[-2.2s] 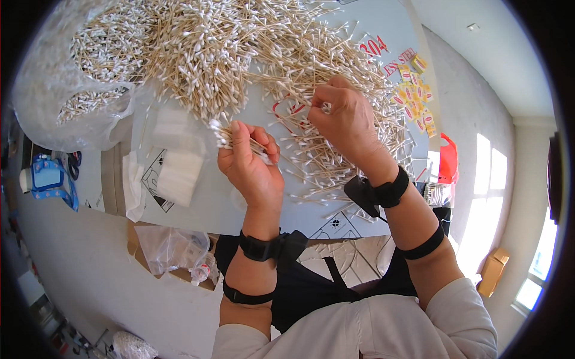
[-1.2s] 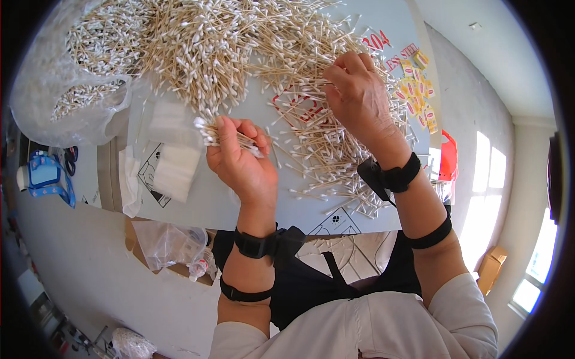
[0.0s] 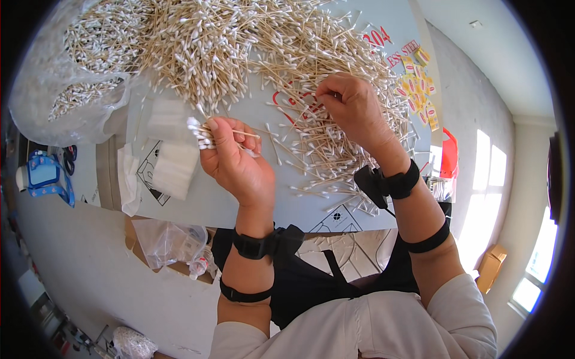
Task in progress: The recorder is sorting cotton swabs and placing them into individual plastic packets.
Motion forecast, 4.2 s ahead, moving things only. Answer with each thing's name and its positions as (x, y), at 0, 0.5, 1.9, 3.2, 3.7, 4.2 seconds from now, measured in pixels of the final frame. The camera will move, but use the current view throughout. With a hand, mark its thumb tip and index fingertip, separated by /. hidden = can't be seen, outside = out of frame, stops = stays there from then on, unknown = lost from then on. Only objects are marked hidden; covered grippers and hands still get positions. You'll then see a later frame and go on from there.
small bundle of cotton swabs: (218, 137) (220, 136) (215, 137) (321, 225) hidden hidden
left hand: (210, 116)/(235, 133) (209, 117)/(237, 135) (205, 120)/(226, 130) (331, 231)/(321, 222) (322, 226)/(316, 222) (301, 208)/(283, 196)
right hand: (323, 97)/(323, 98) (316, 99)/(316, 100) (297, 110)/(307, 105) (423, 241)/(425, 241) (417, 235)/(419, 232) (403, 213)/(411, 196)

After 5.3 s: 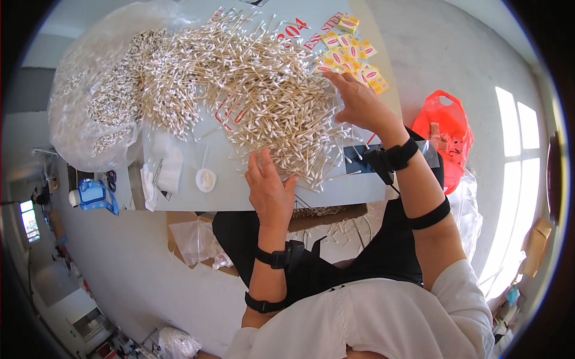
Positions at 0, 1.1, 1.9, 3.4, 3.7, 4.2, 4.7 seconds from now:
loose pile of cotton swabs: (279, 106) (278, 104) (286, 108) (259, 82) (229, 64) (235, 72) (235, 72)
left hand: (292, 180)/(265, 149) (293, 165)/(287, 152) (323, 190)/(325, 185) (279, 140)/(264, 103) (236, 108)/(220, 79) (268, 149)/(258, 121) (318, 153)/(318, 146)
right hand: (341, 117)/(327, 73) (316, 93)/(318, 91) (337, 186)/(344, 183) (282, 91)/(269, 53) (229, 76)/(228, 48) (339, 87)/(337, 66) (343, 122)/(345, 103)

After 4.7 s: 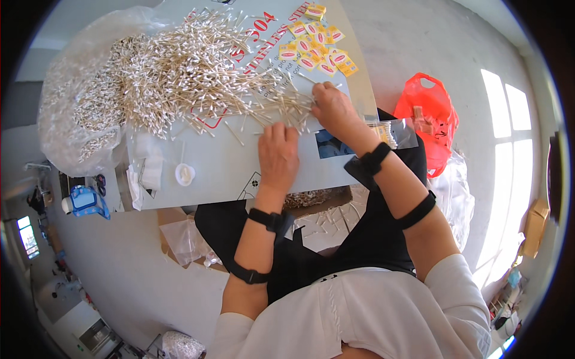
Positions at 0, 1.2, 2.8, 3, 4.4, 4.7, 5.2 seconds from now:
loose pile of cotton swabs: (205, 70) (193, 66) (195, 58) stops
white wipe: (135, 187) (135, 187) (227, 150) (243, 124) (291, 162) (295, 164) (276, 97)
left hand: (289, 140)/(289, 133) (206, 109)/(199, 102) (230, 170)/(227, 161) (244, 144)/(242, 133) (274, 176)/(285, 164) (281, 177)/(288, 166) (262, 104)/(266, 95)
right hand: (314, 108)/(314, 89) (249, 82)/(251, 65) (349, 148)/(349, 146) (363, 151)/(362, 149) (338, 105)/(338, 105) (259, 107)/(262, 104) (266, 64)/(269, 62)

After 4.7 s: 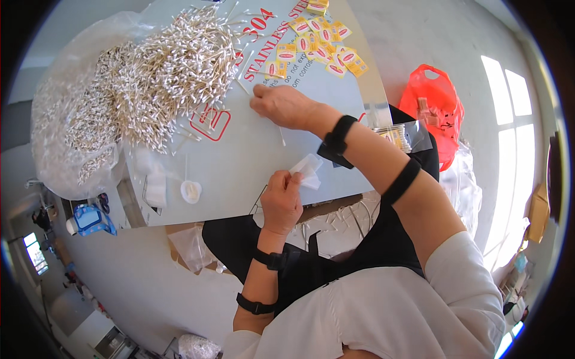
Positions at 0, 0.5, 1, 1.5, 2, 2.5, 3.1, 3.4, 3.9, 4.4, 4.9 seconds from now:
white wipe: (306, 171) (284, 100) (340, 95) (366, 136) (361, 185) (377, 173) (339, 210) (299, 193) (292, 191) (286, 178) (256, 163)
left hand: (293, 186)/(300, 175) (267, 110)/(271, 100) (317, 99)/(325, 97) (341, 128)/(342, 130) (339, 184)/(341, 182) (354, 167)/(357, 163) (312, 202)/(315, 198) (281, 193)/(284, 188) (283, 192)/(283, 188) (288, 184)/(288, 177) (268, 167)/(266, 163)
right hand: (264, 112)/(267, 109) (268, 65)/(271, 63) (371, 66)/(371, 68) (425, 103)/(422, 105) (428, 130)/(425, 132) (432, 163)/(430, 163) (402, 163)/(401, 163) (376, 157)/(394, 121) (382, 152)/(398, 117) (386, 147)/(398, 115) (388, 141)/(401, 112)

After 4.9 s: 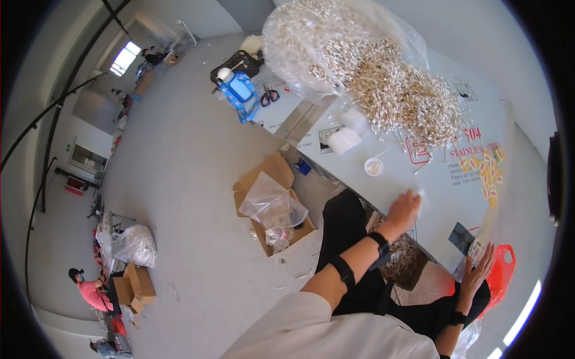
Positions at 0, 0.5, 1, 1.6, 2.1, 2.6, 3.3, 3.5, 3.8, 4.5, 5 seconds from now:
white wipe: (419, 196) (420, 202) (376, 175) (304, 122) (312, 125) stops
single cotton swab: hidden hidden hidden hidden hidden hidden hidden (437, 108) (434, 204) (441, 240) (441, 238)
left hand: (413, 207)/(414, 203) (414, 210)/(416, 204) (371, 181)/(370, 176) (303, 125)/(302, 122) (419, 121)/(424, 101) (412, 111)/(422, 106) (440, 117)/(442, 114) (438, 111)/(437, 111) (437, 196)/(435, 195) (445, 243)/(450, 236) (446, 233)/(448, 236)
right hand: (473, 256)/(492, 244) (464, 252)/(475, 238) (447, 255)/(450, 247) (440, 247)/(441, 247) (439, 246)/(442, 248) (439, 246)/(442, 247) (438, 244)/(442, 245) (438, 245)/(442, 247) (439, 241)/(443, 239) (434, 236)/(436, 231) (434, 237)/(436, 234)

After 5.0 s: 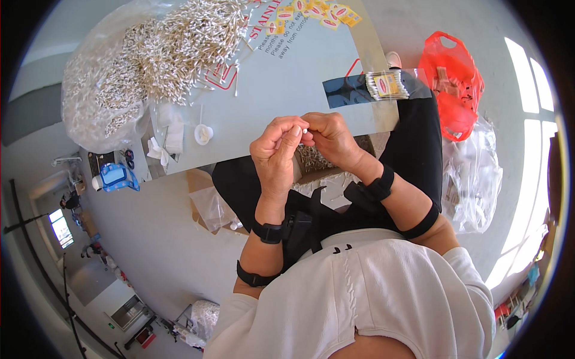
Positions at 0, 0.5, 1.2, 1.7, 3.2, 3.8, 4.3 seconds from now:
left hand: (297, 127)/(305, 126) (293, 129)/(292, 125) (298, 138)/(296, 137) (283, 136)/(282, 138) (235, 54)/(218, 38) (228, 64)/(223, 59) (235, 57)/(233, 54)
right hand: (303, 133)/(300, 130) (304, 132)/(300, 128) (324, 131)/(314, 119) (323, 119)/(315, 112) (316, 108)/(315, 105) stops

